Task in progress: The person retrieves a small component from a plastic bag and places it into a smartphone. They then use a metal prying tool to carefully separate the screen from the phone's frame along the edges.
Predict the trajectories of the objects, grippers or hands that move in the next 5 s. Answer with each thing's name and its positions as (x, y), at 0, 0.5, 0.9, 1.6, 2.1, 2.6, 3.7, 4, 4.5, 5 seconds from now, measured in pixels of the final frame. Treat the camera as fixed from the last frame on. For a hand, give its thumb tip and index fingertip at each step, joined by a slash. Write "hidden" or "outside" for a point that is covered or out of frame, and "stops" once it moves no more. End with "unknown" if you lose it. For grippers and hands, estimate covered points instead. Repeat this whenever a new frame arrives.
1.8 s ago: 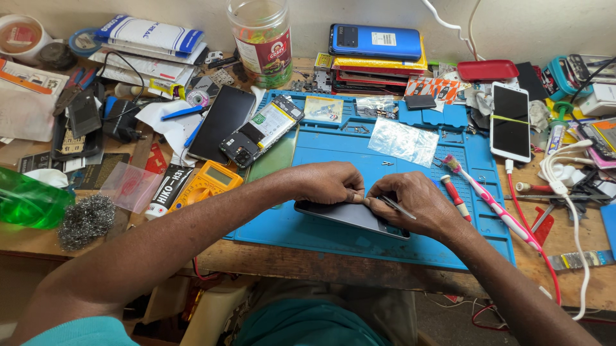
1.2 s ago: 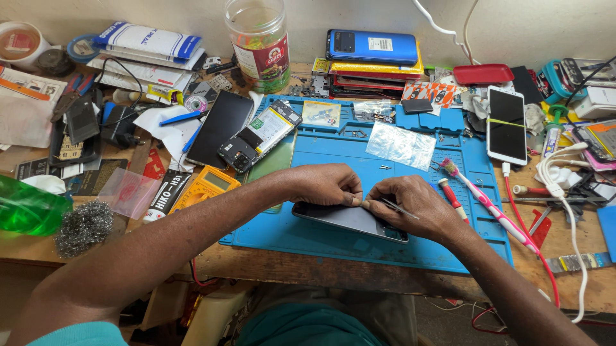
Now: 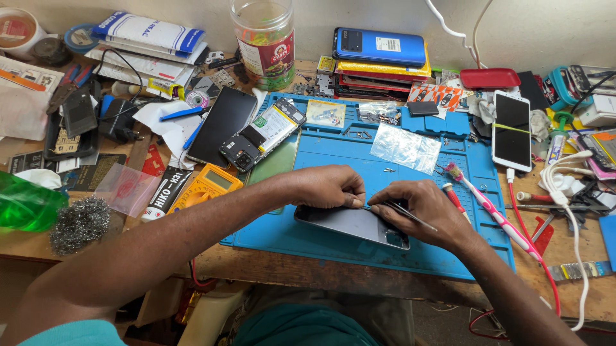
grey phone back cover: (352, 225) (347, 227) (345, 221) (351, 215) (345, 219) (344, 221) (344, 221) (344, 220) (338, 224) (353, 224)
metal tweezers: (411, 215) (393, 228) (403, 217) (446, 206) (378, 202) (373, 199) (373, 190) (373, 191) (381, 190) (423, 190)
left hand: (363, 205)/(357, 207) (359, 205)/(358, 206) (348, 198)/(352, 199) (345, 188)/(355, 185) (342, 186)/(352, 183) (343, 186)/(354, 181) (345, 184)/(355, 181) (345, 185)/(355, 180) (341, 188)/(344, 184) (354, 188)/(347, 194)
right hand: (376, 211)/(371, 203) (377, 216)/(378, 211) (378, 208)/(371, 199) (403, 184)/(393, 178) (366, 198)/(359, 189) (365, 196)/(359, 187) (365, 192)/(364, 184) (372, 195)/(366, 186) (376, 203)/(379, 191) (411, 206)/(412, 191)

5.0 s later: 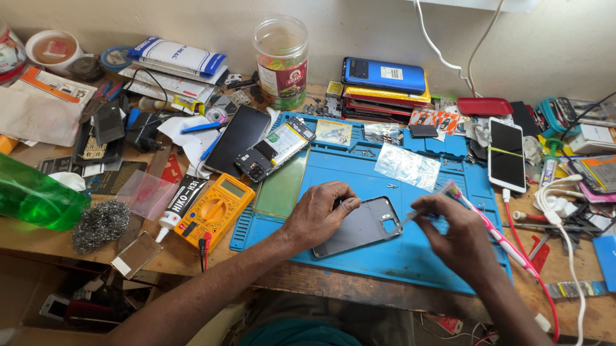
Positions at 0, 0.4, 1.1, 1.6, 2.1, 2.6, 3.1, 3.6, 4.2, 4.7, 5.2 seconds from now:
metal tweezers: (424, 207) (438, 222) hidden hidden hidden hidden hidden hidden hidden hidden hidden
small thin phone component: (344, 202) (367, 204) (380, 215) (386, 207) (380, 209) (367, 217) (354, 207) hidden hidden hidden hidden
left hand: (360, 202)/(352, 208) (366, 205)/(359, 206) (378, 214)/(369, 209) (377, 222)/(371, 212) (368, 218)/(363, 213) (359, 223)/(356, 213) (347, 250)/(341, 208) (350, 250)/(347, 205) stops
right hand: (413, 221)/(414, 208) (425, 234)/(447, 244) (385, 221)/(388, 213) (386, 216)/(384, 196) (388, 218)/(385, 204) (378, 222)/(377, 211) (365, 207)/(365, 201) stops

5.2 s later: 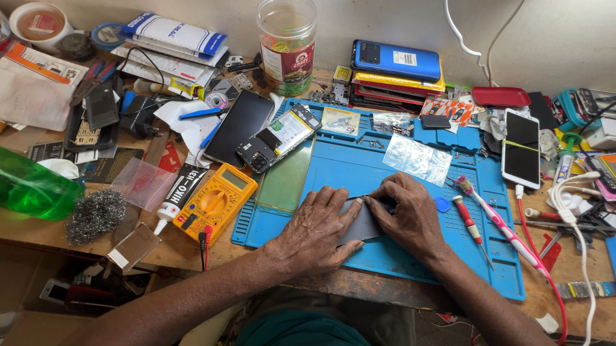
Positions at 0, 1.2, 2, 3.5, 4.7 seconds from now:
left hand: (359, 246)/(355, 200) (356, 245)/(352, 203) (353, 245)/(353, 202) (356, 231)/(355, 202) (355, 222)/(354, 206)

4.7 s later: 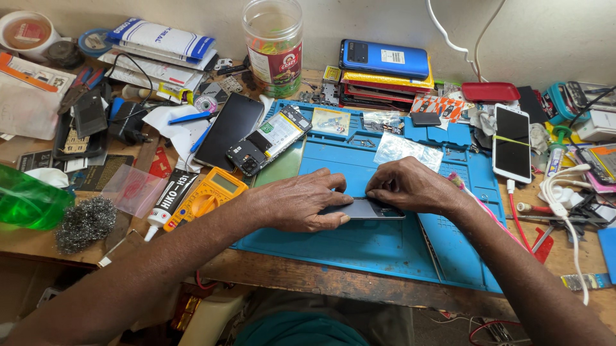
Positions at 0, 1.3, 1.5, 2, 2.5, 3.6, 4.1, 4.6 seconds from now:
left hand: (345, 220)/(346, 204) (347, 212)/(348, 201) (347, 212)/(348, 200) (348, 212)/(349, 200) (347, 211)/(345, 200) (345, 216)/(335, 200) stops
right hand: (372, 198)/(368, 193) (372, 199)/(366, 192) (372, 197)/(366, 191) (371, 197)/(366, 191) (387, 190)/(385, 184) (360, 195)/(359, 189) (355, 195)/(359, 190) (352, 196)/(360, 192)

